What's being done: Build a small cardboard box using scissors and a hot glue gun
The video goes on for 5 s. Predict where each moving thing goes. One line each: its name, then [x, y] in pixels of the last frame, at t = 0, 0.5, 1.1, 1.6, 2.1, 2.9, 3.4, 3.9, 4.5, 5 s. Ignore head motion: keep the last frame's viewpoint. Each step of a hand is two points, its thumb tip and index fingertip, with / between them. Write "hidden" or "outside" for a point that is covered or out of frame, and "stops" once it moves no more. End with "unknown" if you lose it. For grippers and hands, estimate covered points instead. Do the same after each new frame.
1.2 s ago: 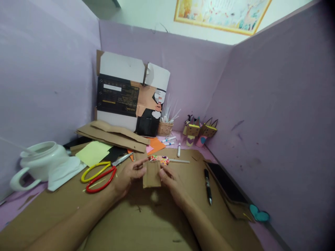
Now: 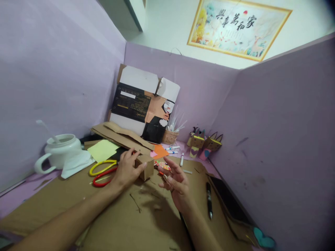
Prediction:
small cardboard box: [145, 167] [146, 166] [146, 166] [146, 166] [146, 166] [146, 166] [150, 169] [160, 177] [157, 174] [159, 179]
left hand: [145, 163]/[142, 154] [154, 184]/[154, 192] [141, 161]/[131, 174] [152, 175]/[152, 183] [147, 173]/[149, 179] [151, 176]/[149, 185] [151, 178]/[149, 155] [152, 177]/[156, 159] [151, 164]/[156, 163] unknown
right hand: [168, 177]/[168, 160] [159, 187]/[161, 165] [170, 182]/[169, 159] [165, 187]/[163, 162] [164, 184]/[154, 168] [153, 187]/[155, 169] [162, 173]/[163, 167] [159, 182]/[160, 164] [155, 189]/[163, 165] [158, 199]/[158, 169]

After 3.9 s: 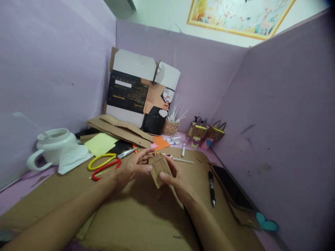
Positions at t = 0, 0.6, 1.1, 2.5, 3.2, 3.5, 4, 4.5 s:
small cardboard box: [160, 170] [157, 167] [160, 172] [179, 161] [179, 159] [156, 169] [142, 162] [142, 162]
scissors with red and yellow handles: [111, 161] [111, 161] hidden [107, 165] [116, 158] [120, 155] [127, 150] [132, 153]
left hand: [152, 169]/[156, 150] [151, 157]/[156, 155] unknown
right hand: [160, 174]/[161, 155] [157, 181]/[164, 157] [160, 192]/[159, 161] [194, 160]/[178, 153] [189, 160]/[182, 148] [154, 184]/[160, 155] [164, 161]/[167, 150] [160, 153]/[157, 157]

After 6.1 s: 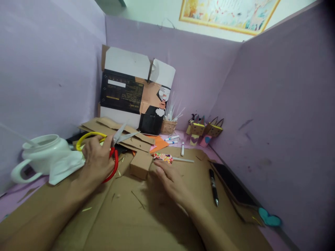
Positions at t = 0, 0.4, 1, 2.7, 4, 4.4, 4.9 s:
small cardboard box: [141, 165] [141, 165] [141, 165] [208, 149] [174, 161] [174, 160] [178, 162]
scissors with red and yellow handles: [108, 147] [113, 151] [114, 152] [165, 137] [131, 159] [136, 163] [137, 167]
colorful patterned hot glue gun: [164, 158] [164, 161] [177, 141] [180, 143] stops
left hand: [111, 150]/[113, 137] [114, 153]/[117, 140] [116, 155]/[118, 142] [164, 139]/[160, 132] [138, 155]/[139, 146] [143, 161]/[145, 151] [145, 166]/[149, 158]
right hand: [153, 176]/[150, 172] [166, 170]/[169, 165] [183, 146]/[182, 145] [203, 149]/[213, 146] [177, 170]/[176, 147] [175, 176]/[180, 147] [188, 170]/[178, 147]

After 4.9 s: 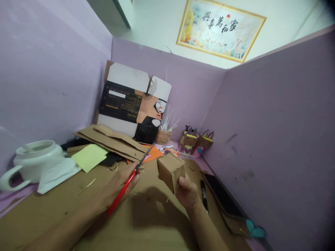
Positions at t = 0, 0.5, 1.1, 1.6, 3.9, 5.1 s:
small cardboard box: [171, 172] [163, 200] [160, 200] [145, 241] [162, 188] [170, 169]
scissors with red and yellow handles: [132, 176] [130, 169] [135, 176] [113, 155] [109, 160] [139, 175]
left hand: [140, 175]/[144, 167] [130, 169]/[138, 158] [135, 177]/[146, 166] [119, 154]/[118, 145] [124, 164]/[120, 156] [135, 175]/[144, 170]
right hand: [180, 180]/[172, 157] [177, 223]/[160, 178] [172, 215]/[157, 173] outside/[122, 232] [179, 194]/[166, 162] [175, 167]/[173, 159]

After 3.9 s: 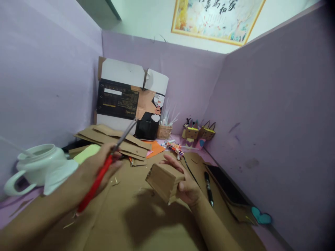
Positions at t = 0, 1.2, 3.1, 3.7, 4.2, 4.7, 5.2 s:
small cardboard box: [165, 183] [171, 164] [166, 168] [175, 162] [174, 164] [165, 167] [171, 176]
scissors with red and yellow handles: [109, 159] [141, 171] [141, 176] [133, 169] [128, 168] [134, 166] [141, 169]
left hand: [124, 162]/[120, 154] [138, 172]/[146, 166] [140, 177]/[147, 172] [130, 167]/[133, 165] [127, 168]/[128, 167] [134, 163]/[138, 157] [136, 168]/[144, 157]
right hand: [182, 188]/[167, 157] [176, 162]/[175, 153] [171, 166]/[171, 155] [182, 159]/[179, 152] [182, 163]/[178, 150] [171, 161]/[167, 160] [176, 167]/[176, 161]

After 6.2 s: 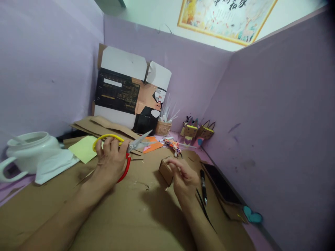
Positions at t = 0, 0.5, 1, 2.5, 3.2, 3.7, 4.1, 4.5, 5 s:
small cardboard box: [167, 172] [167, 172] [167, 172] [160, 180] [159, 176] [154, 178] [153, 182] [152, 181] [155, 168]
scissors with red and yellow handles: [124, 151] [116, 143] [123, 138] [127, 164] stops
left hand: [123, 153]/[127, 141] [115, 146]/[116, 134] [121, 140]/[127, 133] unknown
right hand: [168, 167]/[163, 163] [116, 196]/[134, 174] [73, 235]/[54, 236] [149, 188]/[154, 165] [156, 186]/[159, 161] [152, 188]/[155, 162] [153, 192]/[154, 167] [152, 192]/[154, 167] [183, 163]/[179, 171]

